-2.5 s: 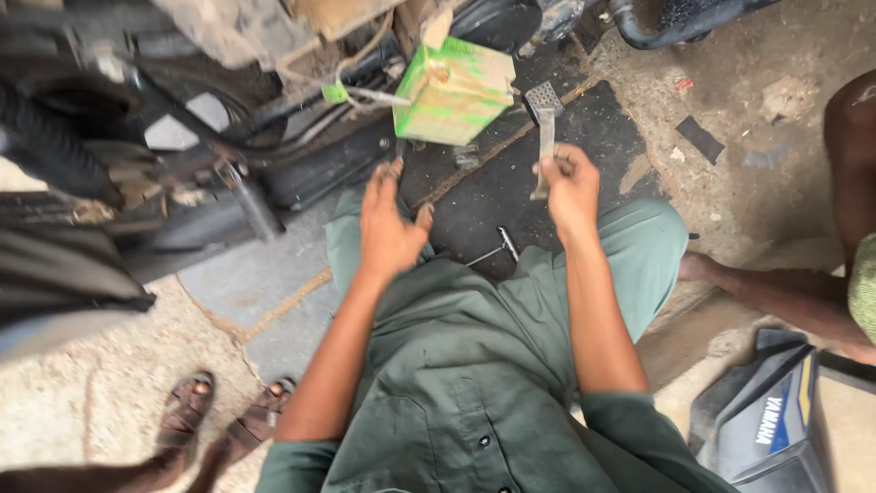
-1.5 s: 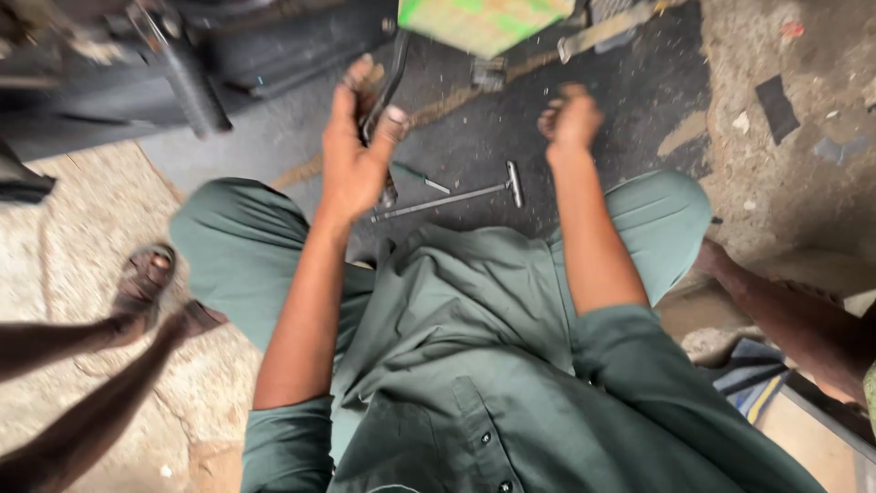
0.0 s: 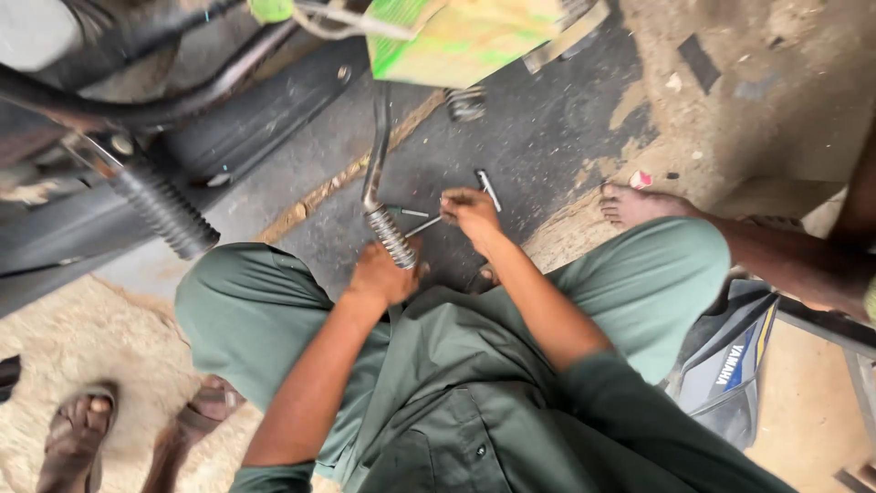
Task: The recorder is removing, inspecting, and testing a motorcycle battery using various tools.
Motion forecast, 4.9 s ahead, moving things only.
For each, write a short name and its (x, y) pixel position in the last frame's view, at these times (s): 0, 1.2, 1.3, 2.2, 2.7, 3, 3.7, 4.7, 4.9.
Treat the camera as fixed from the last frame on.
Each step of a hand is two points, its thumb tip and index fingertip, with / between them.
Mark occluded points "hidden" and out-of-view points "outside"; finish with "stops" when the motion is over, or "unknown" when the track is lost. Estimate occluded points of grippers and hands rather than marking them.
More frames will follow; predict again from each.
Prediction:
green motorcycle battery: (463, 38) (475, 22) (474, 20) (481, 16) (479, 15) (476, 16) (477, 9) outside outside
T-handle socket wrench: (430, 223) (531, 222) stops
left hand: (426, 267)/(414, 242) (533, 128)/(519, 114) (540, 126)/(531, 99) (565, 86)/(556, 56) (583, 58)/(579, 15) (574, 56)/(568, 8) (578, 48)/(575, 16) (604, 4)/outside outside
right hand: (444, 202)/(444, 195) (573, 52)/(580, 40) (568, 52)/(576, 40) (562, 51)/(567, 42) (575, 37)/(575, 19) (571, 32)/(570, 17) (568, 35)/(590, 23) (400, 212)/(405, 197) (395, 218)/(399, 208)

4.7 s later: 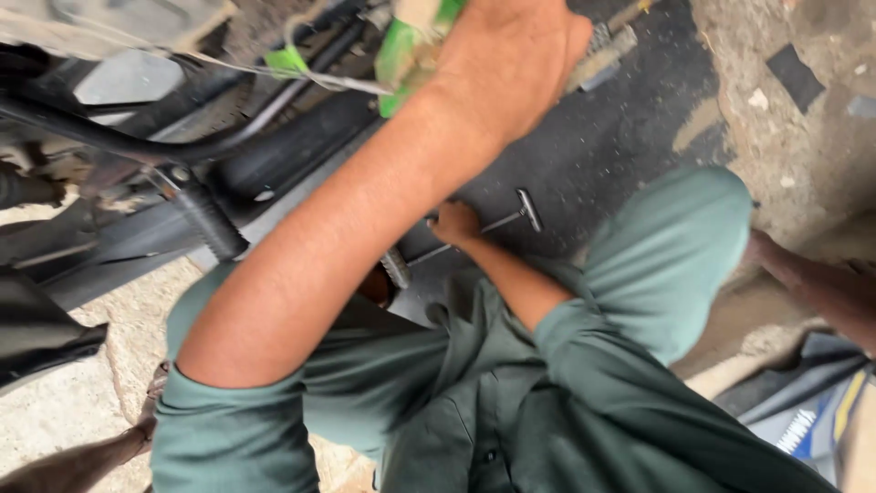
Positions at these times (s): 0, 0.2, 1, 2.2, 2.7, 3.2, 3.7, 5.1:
green motorcycle battery: (418, 48) (411, 32) (481, 20) (477, 22) (478, 22) (469, 15) (456, 12) (451, 11)
green-handled screwdriver: (431, 222) (428, 216) (612, 182) (597, 156) (590, 158) (577, 158) (582, 154) (562, 149)
left hand: (551, 54)/(553, 41) (538, 47)/(540, 41) (520, 75)/(536, 52) (508, 84)/(521, 57) (508, 82)/(523, 56) (528, 75)/outside (523, 81)/(550, 13) (526, 67)/(554, 6)
right hand: (429, 223)/(435, 209) (425, 229)/(430, 219) (579, 194)/(597, 173) (558, 181)/(576, 161) (551, 177)/(558, 165) (545, 164)/(557, 156) (548, 169)/(560, 164) (543, 147)/(527, 159)

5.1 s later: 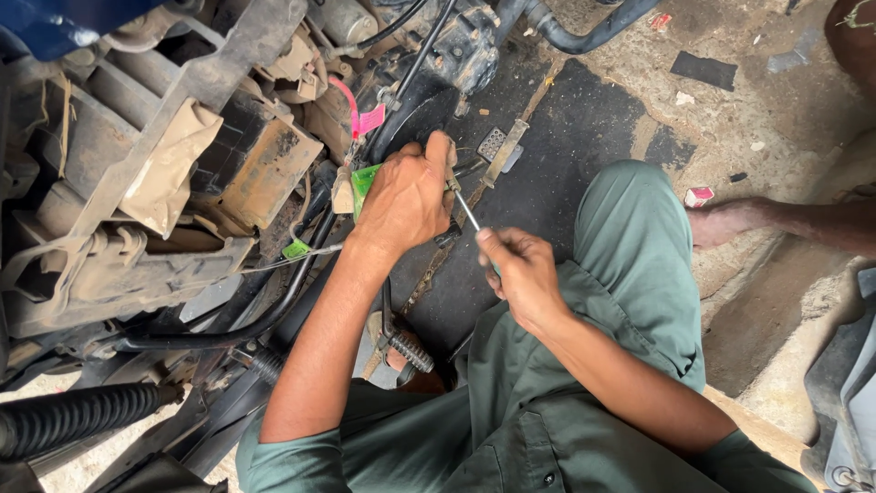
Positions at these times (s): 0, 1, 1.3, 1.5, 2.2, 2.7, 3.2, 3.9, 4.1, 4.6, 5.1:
left hand: (441, 192)/(437, 155) (434, 192)/(445, 163) (435, 196)/(446, 163) (441, 199)/(436, 162) (439, 201)/(440, 172) (448, 215)/(446, 162) (449, 212)/(449, 174) (444, 207)/(452, 176) (445, 205)/(451, 173) (456, 196)/(460, 163) (467, 205)/(459, 166)
right hand: (482, 234)/(480, 245) (496, 218)/(480, 247) (484, 248)/(488, 245) (479, 248)/(487, 248) (493, 227)/(466, 248) (482, 239)/(470, 254) (491, 228)/(470, 257) (500, 213)/(474, 244) (496, 219)/(476, 244) (501, 206)/(489, 229) (499, 208)/(481, 214)

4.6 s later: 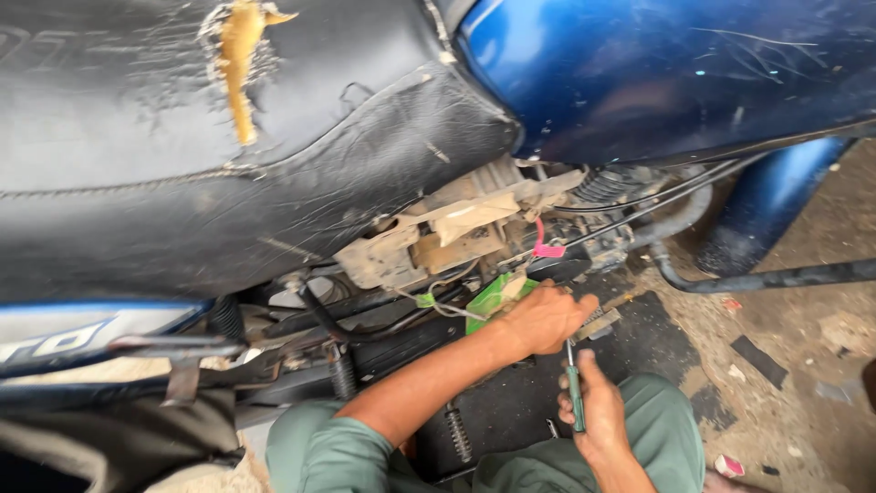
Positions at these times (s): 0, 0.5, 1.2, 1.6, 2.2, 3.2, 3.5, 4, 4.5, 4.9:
green motorcycle battery: (500, 300) (501, 297) (521, 300) stops
T-handle socket wrench: (485, 464) (485, 464) (485, 464) (485, 464) (485, 464) (508, 443) (530, 428) outside outside (597, 458)
green-handled screwdriver: (574, 375) (573, 371) (563, 381) (569, 399) (496, 485) outside hidden hidden hidden hidden
small yellow open-ended spanner: hidden (263, 91) (265, 121) (283, 129) (520, 296) (505, 270) (507, 263) (521, 256) (511, 260) (520, 286)
left hand: (558, 327)/(576, 305) (562, 338)/(574, 307) (234, 200)/(231, 185) (268, 167)/(290, 175) (510, 297)/(509, 286) (521, 279)/(521, 272) (515, 279)/(514, 265) (513, 278)/(522, 260) (513, 268)/(509, 258) (519, 268)/(518, 259)
right hand: (587, 354)/(566, 367) (582, 355)/(566, 351) (565, 368)/(554, 363) (567, 388)/(559, 385) (496, 486)/(510, 488) (462, 456)/(461, 467) (495, 437)/(495, 434) outside/(662, 486) outside outside

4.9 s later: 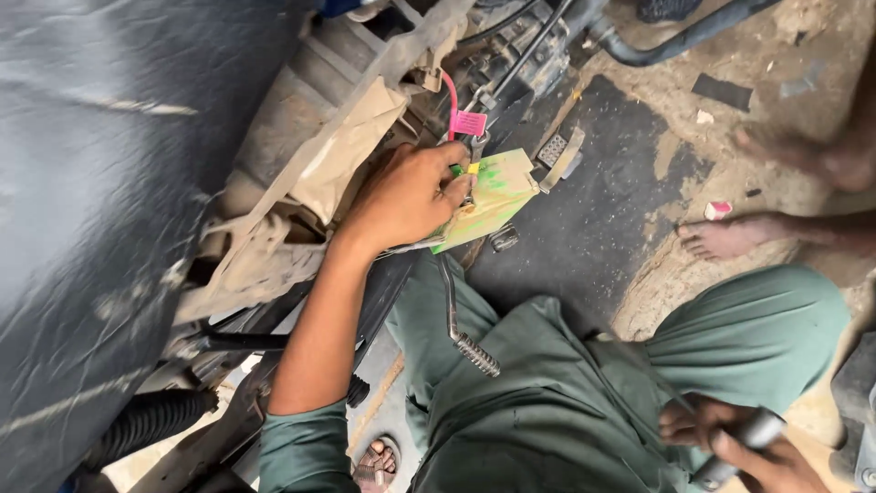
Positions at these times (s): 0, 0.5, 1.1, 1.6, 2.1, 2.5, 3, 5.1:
T-handle socket wrench: (671, 393) (602, 361) (595, 346) (595, 339) (599, 339) (598, 331) (600, 333) hidden
small yellow open-ended spanner: (474, 168) (483, 170) (478, 160) (486, 175) (523, 203) hidden hidden (421, 182)
left hand: (468, 182)/(462, 168) (477, 183)/(476, 167) (471, 170)/(467, 167) (470, 190)/(467, 173) (509, 189)/(521, 183) (444, 178)/(467, 158) (460, 190)/(485, 165) (432, 195)/(428, 176)
right hand: (736, 454)/(701, 444) (700, 483)/(674, 454) (679, 483)/(649, 444) (684, 471)/(659, 427) (673, 456)/(651, 413) stops

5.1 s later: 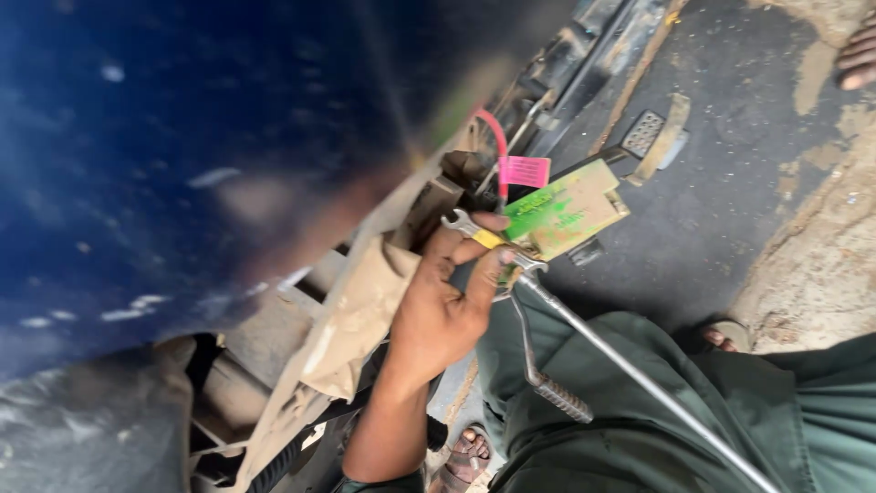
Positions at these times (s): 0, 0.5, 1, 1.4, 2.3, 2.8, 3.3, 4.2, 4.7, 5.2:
T-handle socket wrench: hidden hidden (679, 375) (674, 379) (707, 390) (696, 377) (688, 376) (716, 398) (695, 397) (690, 412)
small yellow open-ended spanner: (489, 240) (489, 289) hidden hidden hidden hidden hidden hidden hidden hidden
left hand: (504, 257)/(496, 229) (508, 278)/(513, 270) (515, 277)/(512, 275) (523, 280)/(521, 262) (530, 254)/(524, 231) (529, 250)/(518, 222) (515, 227)/(512, 214) (529, 229)/(532, 193) (523, 237)/(525, 199) (519, 240)/(512, 211)

